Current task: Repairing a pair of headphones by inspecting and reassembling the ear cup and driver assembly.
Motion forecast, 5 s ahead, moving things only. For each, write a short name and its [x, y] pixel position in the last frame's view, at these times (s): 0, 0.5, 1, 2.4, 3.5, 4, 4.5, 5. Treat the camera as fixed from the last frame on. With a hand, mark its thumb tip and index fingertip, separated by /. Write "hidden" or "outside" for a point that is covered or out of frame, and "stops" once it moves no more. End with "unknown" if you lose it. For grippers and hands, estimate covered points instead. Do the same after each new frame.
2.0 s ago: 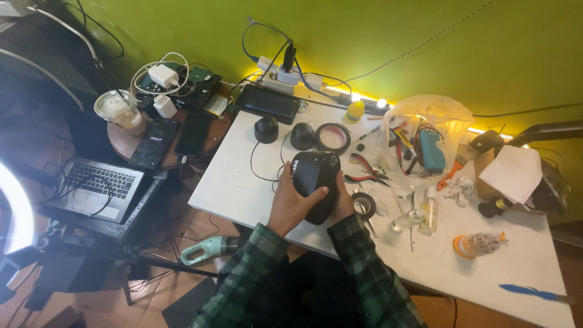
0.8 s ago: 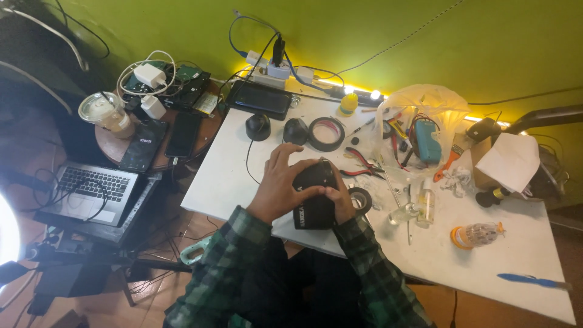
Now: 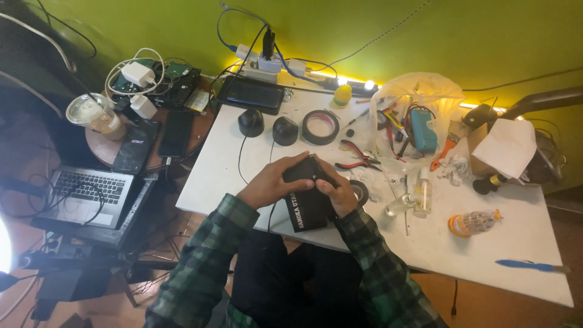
black speaker housing with white lettering: [305, 199] [303, 196] [304, 198] [284, 191] [292, 184] [292, 190] [293, 186] [293, 183]
black oval speaker front panel with driver: [322, 193] [320, 191] [322, 192] [328, 188] [337, 182] [338, 182] [333, 183] [325, 183]
left hand: [316, 184]/[309, 153] [310, 182]/[304, 149] [313, 185]/[309, 152] [279, 170]/[255, 169] [276, 178]/[267, 169] [274, 179]/[273, 170] [271, 175]/[272, 169] [272, 173]/[273, 168]
right hand: [317, 180]/[315, 156] [310, 177]/[311, 154] [313, 177]/[312, 153] [344, 160]/[319, 164] [359, 153]/[333, 150] [362, 155]/[338, 146] [350, 158]/[328, 153] [331, 155]/[329, 151]

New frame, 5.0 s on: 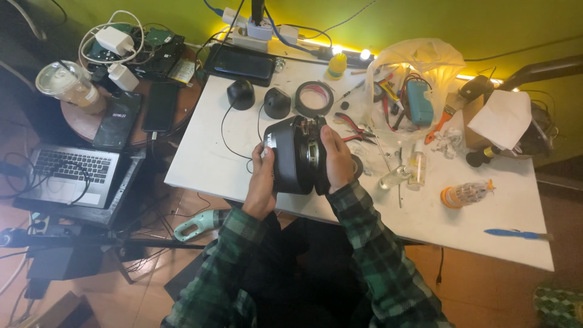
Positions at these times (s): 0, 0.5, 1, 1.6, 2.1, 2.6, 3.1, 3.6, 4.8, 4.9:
black oval speaker front panel with driver: [319, 156] [314, 155] [310, 155] [314, 154] [319, 150] [317, 149] [314, 152] [322, 147] [332, 146] [331, 147]
left hand: [264, 145]/[265, 140] [270, 143]/[266, 137] [275, 145]/[265, 137] [278, 144]/[267, 133] [282, 145]/[270, 132] [279, 146]/[267, 130] [274, 144]/[264, 130] [260, 135]/[260, 132] [263, 147]/[262, 127] [264, 147]/[262, 127]
right hand: [325, 126]/[323, 123] [317, 125]/[321, 122] [308, 131]/[317, 122] [310, 130]/[319, 114] [309, 128]/[319, 108] [304, 130]/[318, 106] [309, 127]/[317, 109] [328, 108]/[312, 110] [356, 121]/[328, 109] [355, 123]/[328, 109]

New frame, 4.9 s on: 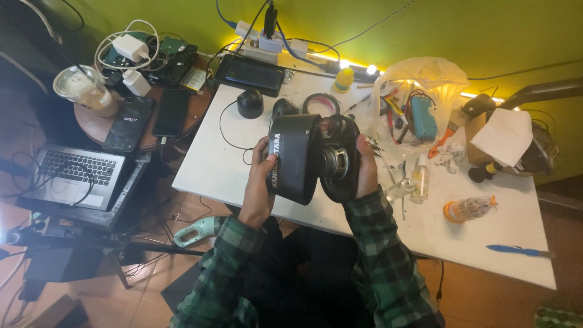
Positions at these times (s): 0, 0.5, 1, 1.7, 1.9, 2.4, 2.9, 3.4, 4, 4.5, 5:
black speaker housing with white lettering: [294, 158] [297, 158] [293, 155] [287, 157] [288, 157] [289, 158] [296, 157] [301, 160] stops
black oval speaker front panel with driver: [338, 159] [332, 160] [331, 159] [324, 158] [323, 158] [319, 159] [325, 158] [324, 159] [328, 162] [329, 163] [320, 171]
left hand: [273, 156]/[270, 137] [278, 158]/[274, 138] [270, 147]/[275, 136] [261, 146]/[277, 153] [262, 147]/[277, 146] [266, 151]/[268, 138] [275, 148]/[273, 132] [279, 153]/[277, 139] [287, 158]/[284, 143] [321, 187]/[283, 146] [317, 196]/[313, 162]
right hand: [362, 136]/[335, 122] [345, 136]/[327, 131] [341, 125]/[328, 124] [338, 118]/[328, 121] [335, 120]/[333, 122] [326, 125]/[333, 122] [336, 129]/[332, 123] [324, 132]/[325, 122] [321, 134]/[329, 119] [314, 137]/[341, 121] [328, 142]/[334, 136]

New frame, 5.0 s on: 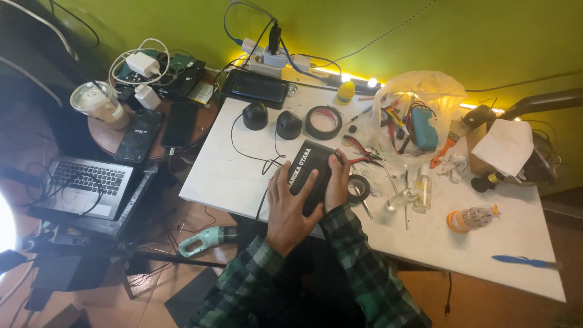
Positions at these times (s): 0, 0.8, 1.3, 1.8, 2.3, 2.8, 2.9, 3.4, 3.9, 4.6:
black speaker housing with white lettering: [308, 173] [304, 172] [302, 173] [301, 177] [296, 174] [292, 178] [293, 178] [289, 175] [287, 168] [292, 163]
black oval speaker front panel with driver: [324, 180] [319, 179] [317, 182] [308, 190] [300, 190] [294, 194] [294, 193] [290, 188] [288, 170] [293, 160]
left hand: [321, 204]/[317, 171] [313, 201]/[316, 171] [307, 197]/[311, 176] [298, 190]/[309, 173] [273, 165]/[272, 155] [250, 169]/[263, 160] [250, 167]/[264, 160] [239, 155]/[258, 161] [244, 144]/[250, 151] [259, 138]/[260, 151]
right hand: [332, 153]/[338, 146] [321, 146]/[329, 149] [317, 153]/[331, 156] [319, 159]/[324, 157] [326, 151]/[307, 143] [332, 162]/[311, 150] [331, 166]/[313, 151] [332, 160]/[311, 148] [320, 136]/[307, 142] [321, 138]/[318, 143]

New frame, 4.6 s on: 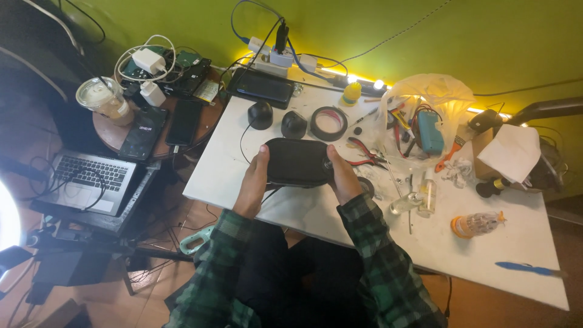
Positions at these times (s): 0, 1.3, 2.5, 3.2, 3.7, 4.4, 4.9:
black speaker housing with white lettering: [297, 164] [307, 184] [298, 179] [300, 172] [305, 170] stops
black oval speaker front panel with driver: [298, 161] [314, 189] [303, 180] [316, 176] [322, 174] stops
small black knob: [357, 131] [357, 131] hidden [349, 150] [352, 155] [355, 155] [347, 152]
left hand: [264, 139]/[264, 151] [328, 193]/[295, 157] [295, 170]/[285, 164] [317, 168]/[283, 164] [324, 165]/[286, 163] stops
right hand: [327, 140]/[322, 144] [304, 151]/[298, 147] [349, 138]/[351, 130] [359, 151]/[350, 138] [362, 153]/[353, 150] [366, 153]/[353, 151] [358, 153]/[352, 144]

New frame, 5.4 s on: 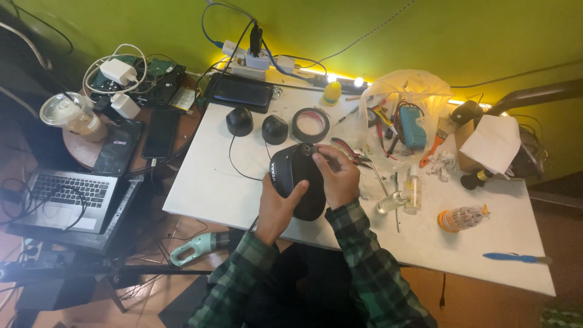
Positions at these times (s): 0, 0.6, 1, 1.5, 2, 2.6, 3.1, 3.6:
black speaker housing with white lettering: [288, 178] [290, 178] [289, 179] [291, 179] [294, 182] [293, 183] [270, 162] [245, 159]
black oval speaker front panel with driver: [307, 182] [309, 184] [311, 185] [311, 186] [314, 187] [312, 187] [280, 170] [255, 166]
small black knob: [308, 150] [311, 150] [310, 152] [314, 153] [320, 153] [321, 158] [294, 153] [268, 147]
left hand: [310, 176]/[272, 169] [316, 182]/[275, 169] [315, 182]/[270, 169] [317, 187]/[273, 170] [317, 190]/[278, 168] [314, 188]/[280, 165] [293, 170]/[250, 151] [267, 161]/[221, 142]
right hand: [315, 155]/[320, 150] [311, 156]/[314, 155] [311, 157]/[314, 154] [316, 157]/[318, 154] [325, 158]/[326, 148] [335, 154]/[333, 145] [295, 175]/[294, 172] [258, 180]/[255, 171]

